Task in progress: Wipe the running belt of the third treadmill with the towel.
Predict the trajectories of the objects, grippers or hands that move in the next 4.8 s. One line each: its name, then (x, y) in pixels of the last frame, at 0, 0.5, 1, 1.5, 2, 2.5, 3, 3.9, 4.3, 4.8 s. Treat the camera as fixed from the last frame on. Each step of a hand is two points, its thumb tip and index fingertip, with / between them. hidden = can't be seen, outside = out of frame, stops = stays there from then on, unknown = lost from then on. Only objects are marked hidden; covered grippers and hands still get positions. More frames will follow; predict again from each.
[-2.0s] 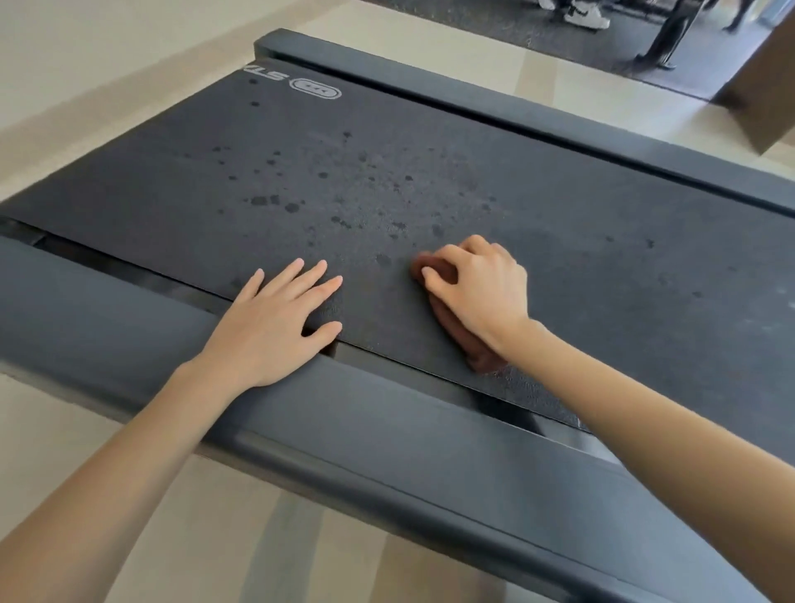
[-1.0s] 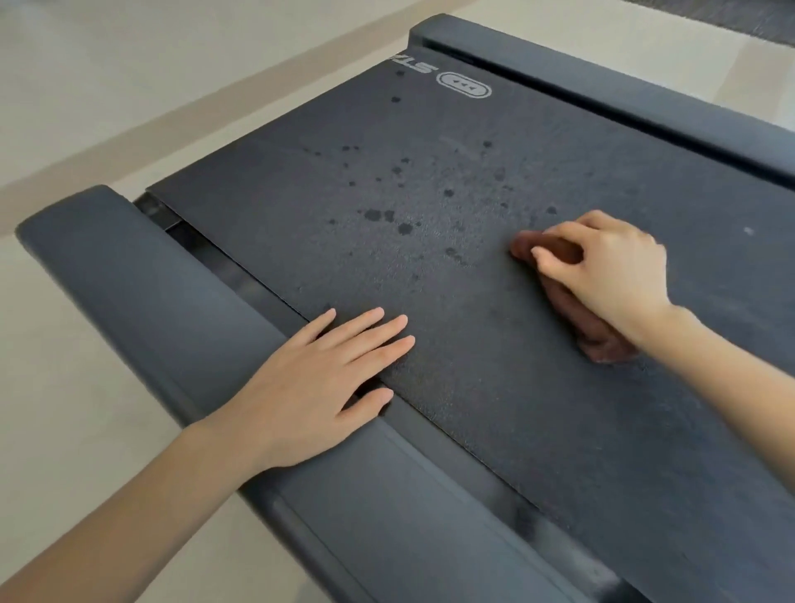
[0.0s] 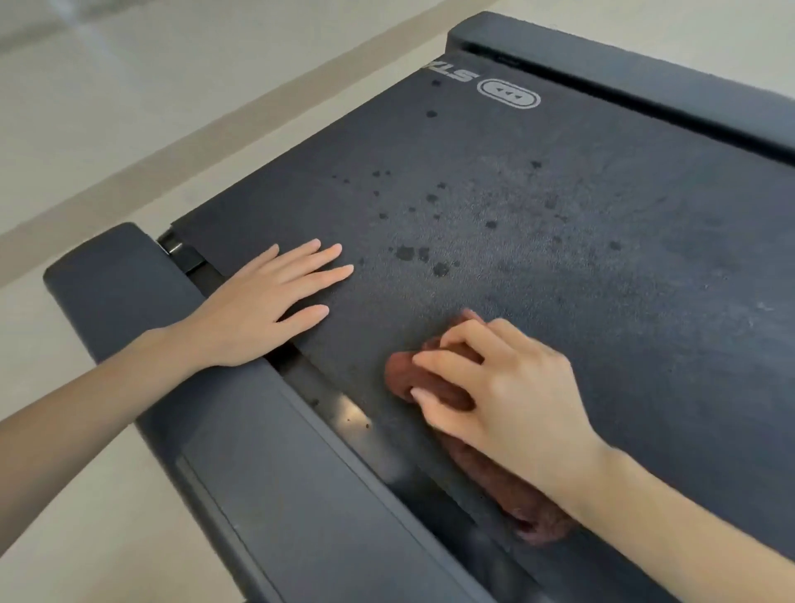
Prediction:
brown towel: (465, 438) (392, 402) (327, 386) (406, 274) (326, 332) (296, 261) (238, 214) (292, 184) (363, 290) (309, 182)
left hand: (328, 307)/(349, 263) (304, 298)/(340, 257) (290, 266)/(328, 237) (229, 270)/(273, 230) (202, 257)/(238, 220) (156, 261)/(202, 235) (143, 259)/(165, 224) (143, 254)/(163, 211) (238, 221)/(245, 175) (225, 221)/(233, 170)
right hand: (421, 376)/(426, 366) (363, 378)/(373, 364) (302, 374)/(315, 361) (383, 226)/(396, 220) (294, 308)/(314, 300) (261, 216)/(282, 214) (189, 172)/(211, 168) (253, 139)/(272, 135) (331, 256)/(350, 258) (271, 132)/(289, 134)

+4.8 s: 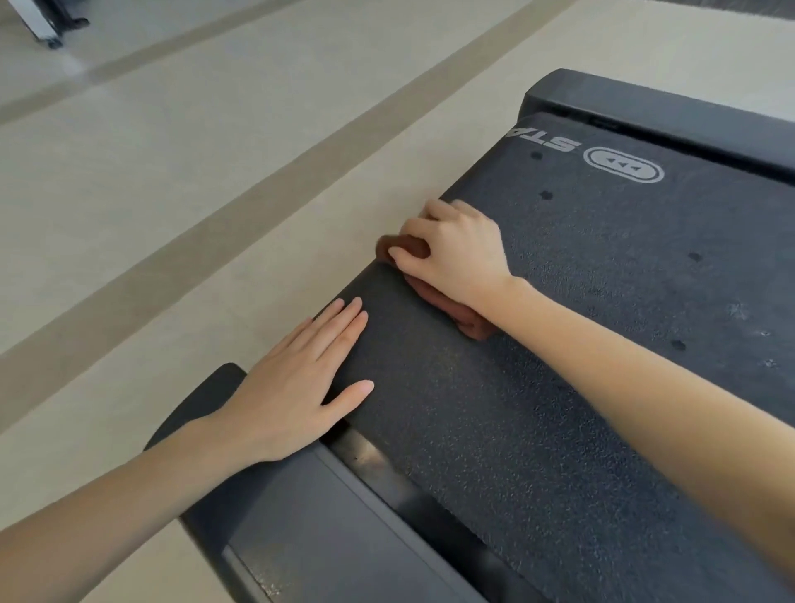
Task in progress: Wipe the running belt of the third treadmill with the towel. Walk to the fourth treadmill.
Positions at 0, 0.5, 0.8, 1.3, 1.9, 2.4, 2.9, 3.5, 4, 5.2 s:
brown towel: (431, 290) (401, 333) (299, 389) outside outside hidden hidden hidden hidden hidden
left hand: (373, 373)/(364, 297) (204, 416)/(264, 337) (134, 450)/(212, 366) outside outside unknown
right hand: (391, 240)/(401, 234) (374, 271)/(392, 267) (275, 343)/(302, 335) outside outside unknown

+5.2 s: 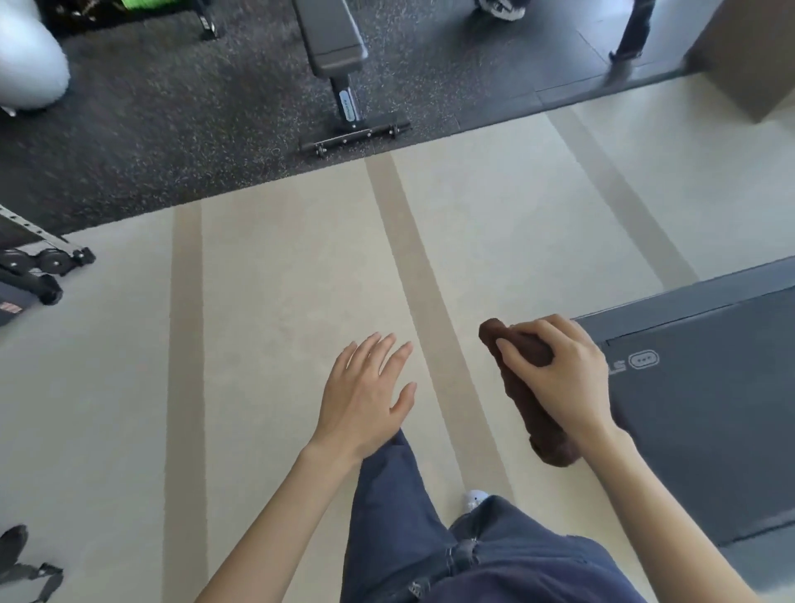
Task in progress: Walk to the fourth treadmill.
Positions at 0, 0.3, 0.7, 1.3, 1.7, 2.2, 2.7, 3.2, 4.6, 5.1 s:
brown towel: (525, 394) (476, 314) (530, 234) (614, 101) (631, 27) outside outside outside outside outside
left hand: (408, 382)/(403, 348) (390, 284)/(398, 258) (453, 192)/(464, 183) (562, 86)/(579, 74) outside/(604, 7) outside outside outside outside outside
right hand: (505, 342)/(509, 338) (472, 263)/(479, 262) (539, 193)/(545, 195) (630, 68)/(633, 72) (654, 1)/(658, 6) outside outside outside outside outside

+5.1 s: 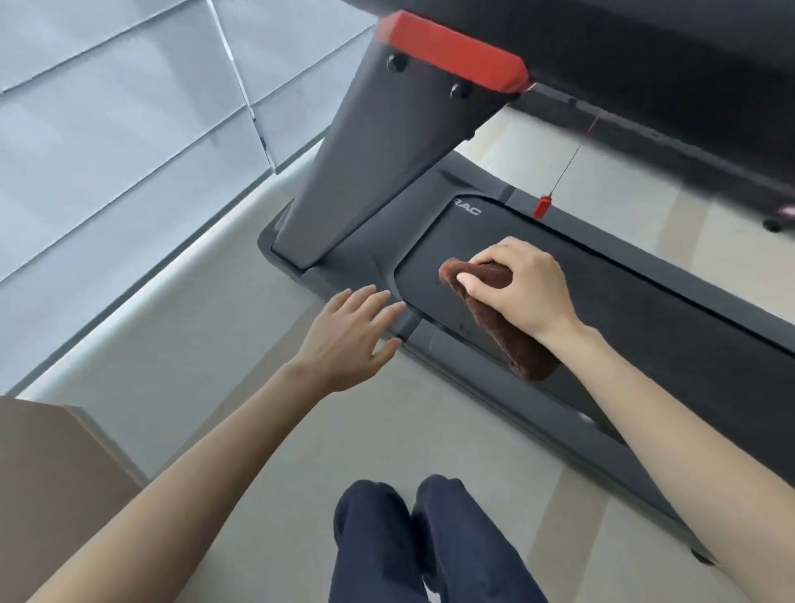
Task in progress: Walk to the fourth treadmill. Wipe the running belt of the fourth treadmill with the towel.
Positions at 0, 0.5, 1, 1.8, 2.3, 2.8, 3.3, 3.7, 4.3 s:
brown towel: (494, 320) (481, 342) (466, 335) (454, 296) (438, 298) (429, 262) (428, 257) (442, 273) (458, 298)
left hand: (398, 337)/(401, 299) (434, 335)/(438, 317) (423, 324)/(422, 309) (420, 318)/(422, 303) (404, 302)/(404, 291) (397, 294)/(387, 277) (396, 294)/(387, 280) (396, 294)/(387, 280) (413, 301)/(408, 285)
right hand: (462, 273)/(470, 269) (467, 317)/(471, 316) (458, 316)/(461, 316) (447, 281)/(451, 281) (428, 294)/(432, 288) (420, 248)/(426, 246) (421, 241)/(425, 238) (432, 259)/(436, 254) (450, 283)/(453, 278)

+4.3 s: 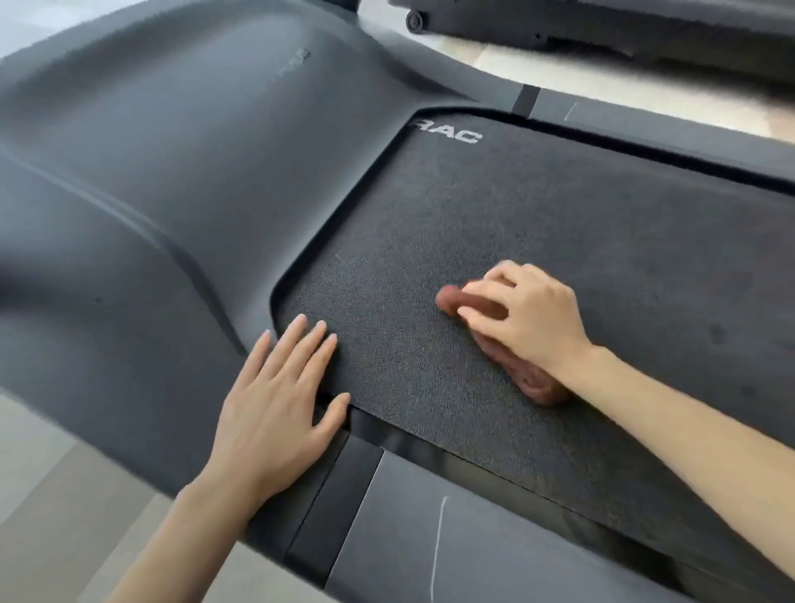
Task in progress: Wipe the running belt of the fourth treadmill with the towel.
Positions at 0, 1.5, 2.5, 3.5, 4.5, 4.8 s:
brown towel: (497, 346) (633, 355) (729, 419) outside outside outside
left hand: (348, 389)/(331, 334) (512, 381)/(495, 327) (586, 393)/(547, 330) (694, 428)/(674, 370) (686, 429)/(664, 376) (700, 426)/(666, 371)
right hand: (461, 303)/(467, 289) (599, 302)/(606, 296) (691, 366)/(693, 358) outside outside outside

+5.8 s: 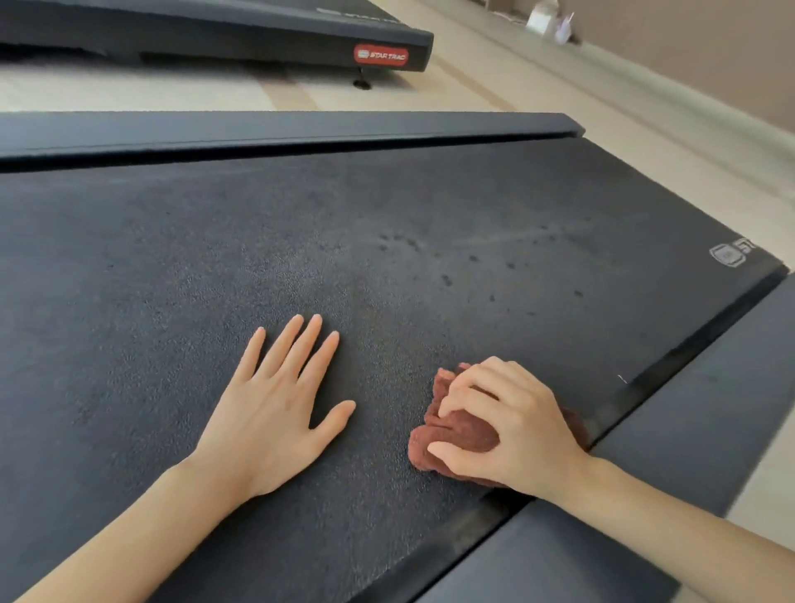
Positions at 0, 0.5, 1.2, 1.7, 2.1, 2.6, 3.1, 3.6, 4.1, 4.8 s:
brown towel: (472, 430) (398, 227) (426, 285) (453, 299) (538, 307) (545, 312) (491, 254) (546, 313) (624, 311) (669, 283)
left hand: (351, 398)/(333, 327) (393, 355)/(354, 290) (406, 360)/(360, 309) (412, 365)/(374, 317) (479, 322)/(448, 277) (479, 326)/(447, 282) (469, 328)/(441, 291) (499, 323)/(466, 284) (557, 338)/(529, 290) (573, 314)/(535, 272)
right hand: (429, 436)/(448, 413) (369, 211)/(383, 207) (392, 289)/(403, 274) (425, 309)/(435, 290) (510, 303)/(520, 293) (517, 309)/(530, 301) (465, 243)/(477, 240) (522, 306)/(533, 300) (605, 281)/(621, 285) (656, 259)/(668, 261)

